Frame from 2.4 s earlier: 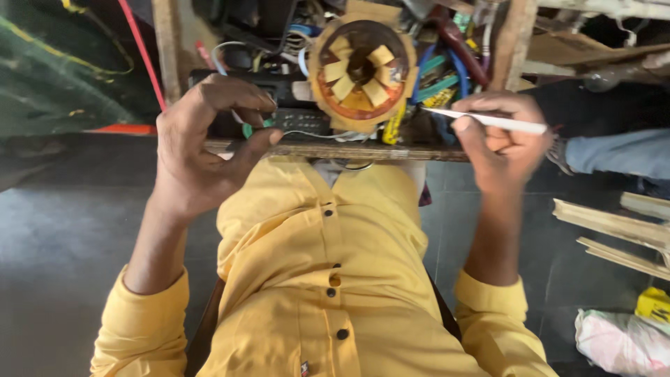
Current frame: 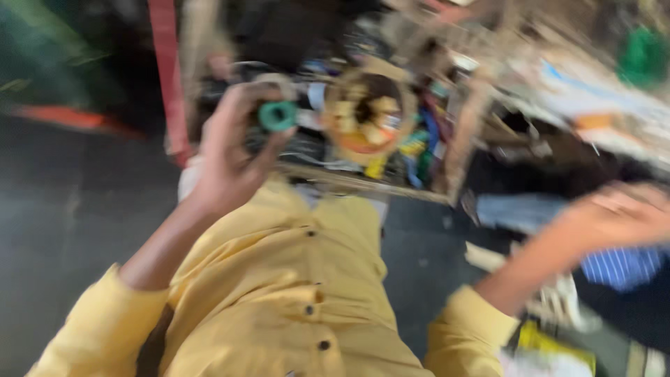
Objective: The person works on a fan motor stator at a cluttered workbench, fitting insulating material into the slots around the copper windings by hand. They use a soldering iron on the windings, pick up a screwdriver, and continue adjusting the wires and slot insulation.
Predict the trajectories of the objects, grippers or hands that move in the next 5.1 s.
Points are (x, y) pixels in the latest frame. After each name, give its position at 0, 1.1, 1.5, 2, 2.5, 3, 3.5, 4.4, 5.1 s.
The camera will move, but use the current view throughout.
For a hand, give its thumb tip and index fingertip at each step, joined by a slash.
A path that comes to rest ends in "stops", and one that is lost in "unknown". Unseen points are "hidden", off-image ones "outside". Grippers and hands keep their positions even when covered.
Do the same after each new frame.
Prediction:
green solder wire spool: (277, 115) (362, 159) (381, 215) (362, 198) (353, 169) stops
black-handled soldering iron: hidden (491, 168) (439, 172) (455, 160) (487, 171) (476, 170) (477, 170) (473, 183) (473, 185)
left hand: (285, 136)/(275, 107) (365, 170)/(374, 155) (403, 230)/(393, 217) (383, 185)/(375, 189) (365, 159)/(365, 160) (362, 165)/(368, 162) (366, 165)/(370, 161) (362, 166)/(368, 161) (361, 166)/(365, 162)
right hand: outside/(668, 210) (538, 183)/(526, 175) (420, 220)/(455, 198) (432, 190)/(449, 190) (536, 182)/(518, 172) (521, 177)/(506, 170) (524, 180)/(512, 170) (507, 203)/(510, 181) (506, 205)/(507, 183)

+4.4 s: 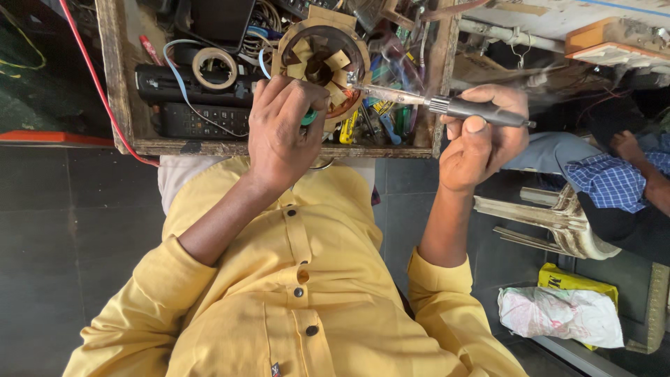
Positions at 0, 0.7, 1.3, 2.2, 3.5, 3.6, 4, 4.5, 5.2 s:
green solder wire spool: (309, 117) (306, 118) (304, 122) (314, 145) (319, 136) (318, 135) (316, 126) (322, 124) (325, 125)
black-handled soldering iron: (440, 105) (440, 106) (434, 110) (442, 109) (455, 102) (455, 101) (469, 110) (450, 127) (435, 147)
left hand: (318, 110)/(319, 102) (318, 111)/(316, 104) (321, 110)/(314, 109) (328, 130)/(326, 135) (333, 122)/(331, 125) (331, 120)/(329, 123) (330, 112)/(329, 111) (331, 121)/(331, 115) (336, 121)/(335, 115)
right hand: (478, 119)/(480, 95) (476, 120)/(477, 97) (467, 128)/(466, 102) (468, 123)/(460, 100) (476, 114)/(470, 88) (478, 114)/(471, 91) (505, 118)/(499, 102) (481, 140)/(479, 119) (451, 168)/(462, 141)

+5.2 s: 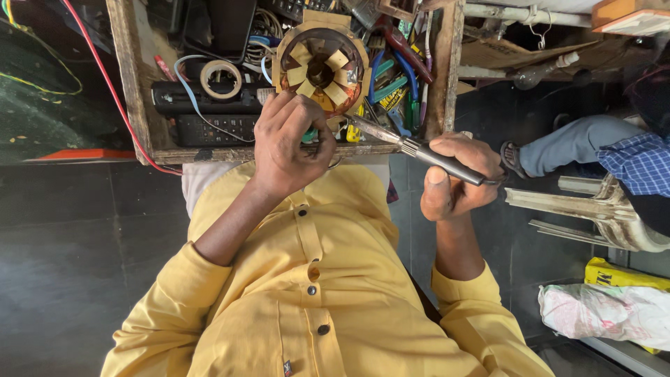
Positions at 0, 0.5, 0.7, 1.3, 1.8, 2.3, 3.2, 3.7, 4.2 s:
green solder wire spool: (310, 135) (311, 136) (311, 137) (309, 135) (305, 135) (277, 127) (185, 56) (174, 49) (177, 50)
black-handled soldering iron: (419, 151) (422, 148) (421, 152) (421, 152) (438, 147) (533, 129) outside hidden hidden
left hand: (322, 130)/(317, 125) (323, 129)/(319, 126) (325, 130)/(319, 127) (323, 130)/(317, 125) (322, 127)/(313, 124) (311, 118)/(290, 107) (207, 70)/(187, 40) (196, 63)/(167, 29) (206, 52)/(176, 19)
right hand: (434, 171)/(447, 142) (438, 170)/(450, 139) (437, 173)/(449, 143) (437, 172)/(449, 141) (459, 171)/(472, 140) (582, 156)/(587, 130) outside outside outside

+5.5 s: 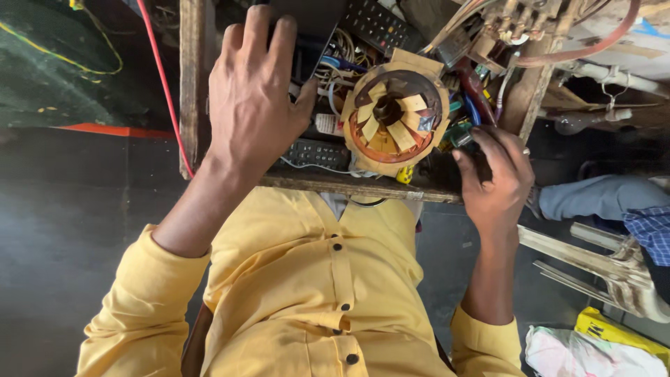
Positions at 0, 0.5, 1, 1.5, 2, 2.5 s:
green solder wire spool: (461, 135) hidden hidden hidden (432, 161) (432, 161)
black smartphone: (309, 31) hidden hidden hidden hidden (239, 70)
left hand: (305, 88)/(283, 27) (318, 43)/(344, 15) (332, 32)/outside (338, 12)/outside unknown
right hand: (457, 151)/(475, 129) (452, 144)/(467, 126) (450, 140)/(470, 109) (459, 115)/(469, 76) (442, 88)/(462, 26) (493, 127)/(495, 112)

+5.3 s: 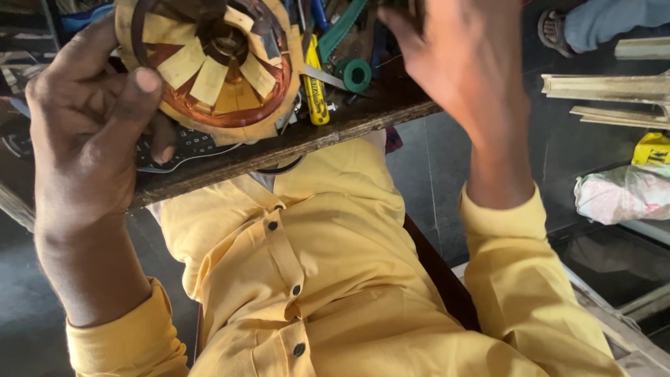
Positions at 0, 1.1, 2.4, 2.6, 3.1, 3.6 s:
round copper-wound stator: (213, 61) (206, 59) (201, 108) stops
short thin wire piece: hidden hidden (332, 207) (335, 194) (330, 210) (310, 218)
left hand: (155, 68)/(150, 9) (117, 103)/(93, 39) (326, 220)/(330, 222) (312, 213)/(318, 219) (322, 227)/(322, 223) (297, 235)/(300, 228)
right hand: (395, 12)/outside (352, 72)/(352, 57) (341, 199)/(343, 192) (369, 172)/(370, 166) (344, 204)/(341, 199) (323, 226)/(317, 215)

